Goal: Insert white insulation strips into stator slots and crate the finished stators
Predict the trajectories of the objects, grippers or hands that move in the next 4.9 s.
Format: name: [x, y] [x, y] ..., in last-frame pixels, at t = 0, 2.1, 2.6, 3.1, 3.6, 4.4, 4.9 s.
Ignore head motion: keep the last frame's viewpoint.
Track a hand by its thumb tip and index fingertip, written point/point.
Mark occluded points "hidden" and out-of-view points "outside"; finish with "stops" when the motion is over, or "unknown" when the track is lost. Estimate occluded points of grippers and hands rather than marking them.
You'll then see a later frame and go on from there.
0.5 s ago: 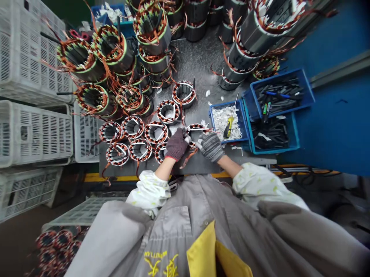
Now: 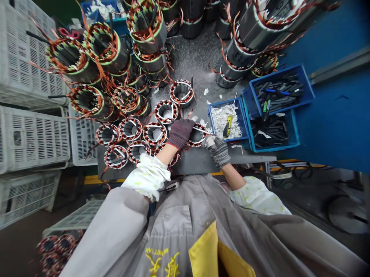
copper-wound stator with white sleeves: [196, 135] [193, 137] [192, 139] [199, 142] stops
left hand: [191, 126]/[193, 123] [195, 128]/[193, 125] [204, 125]/[199, 127] [204, 139]/[205, 135] [196, 139]/[195, 134] stops
right hand: [206, 138]/[202, 142] [253, 130]/[251, 133] [270, 132]/[267, 134] [228, 143]/[224, 146] [214, 140]/[214, 140] [213, 140]/[214, 142] [217, 138]/[217, 141]

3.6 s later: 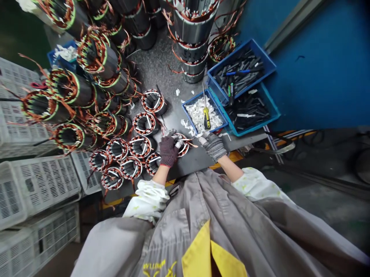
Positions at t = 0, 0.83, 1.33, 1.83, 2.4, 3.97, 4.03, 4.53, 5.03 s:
left hand: [180, 141]/[178, 137] [179, 141]/[178, 137] [180, 141]/[178, 138] [181, 141]/[178, 138] [181, 141]/[179, 138] [181, 142]/[177, 139] [181, 142]/[177, 139] [177, 140]/[175, 138] [172, 140]/[170, 138]

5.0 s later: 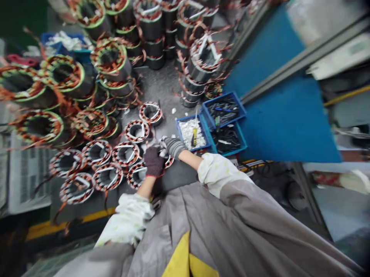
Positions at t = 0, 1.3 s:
copper-wound stator with white sleeves: [165, 158] [151, 165]
green and black hand tool: [217, 122] [163, 196]
left hand: [164, 152]/[162, 150] [168, 197]/[163, 186]
right hand: [164, 149]/[164, 143] [160, 193]/[161, 188]

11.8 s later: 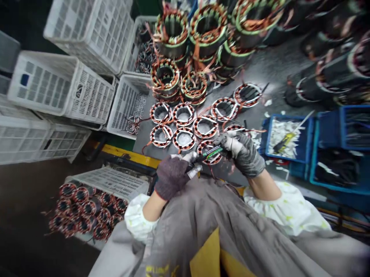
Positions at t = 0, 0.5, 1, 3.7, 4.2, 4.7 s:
copper-wound stator with white sleeves: [161, 136] [161, 136] [161, 136] [138, 111] [137, 113] hidden
copper-wound stator with white sleeves: [184, 139] [184, 139] [184, 139] hidden [150, 104] hidden
green and black hand tool: [210, 153] [302, 143] hidden hidden hidden hidden
left hand: [197, 167]/[191, 156] [236, 148]/[230, 152] [152, 153]/[151, 149] [140, 115]/[141, 115] [142, 119]/[141, 118] unknown
right hand: [218, 140]/[219, 144] [325, 148]/[300, 143] unknown

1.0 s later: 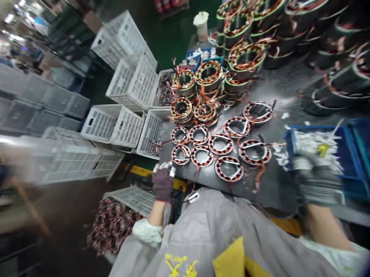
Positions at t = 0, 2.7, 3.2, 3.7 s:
copper-wound stator with white sleeves: [181, 155] [162, 134] [161, 135] hidden
copper-wound stator with white sleeves: [202, 157] hidden [171, 127] hidden
left hand: [174, 168]/[173, 165] [163, 137]/[164, 137] [164, 141]/[164, 140] unknown

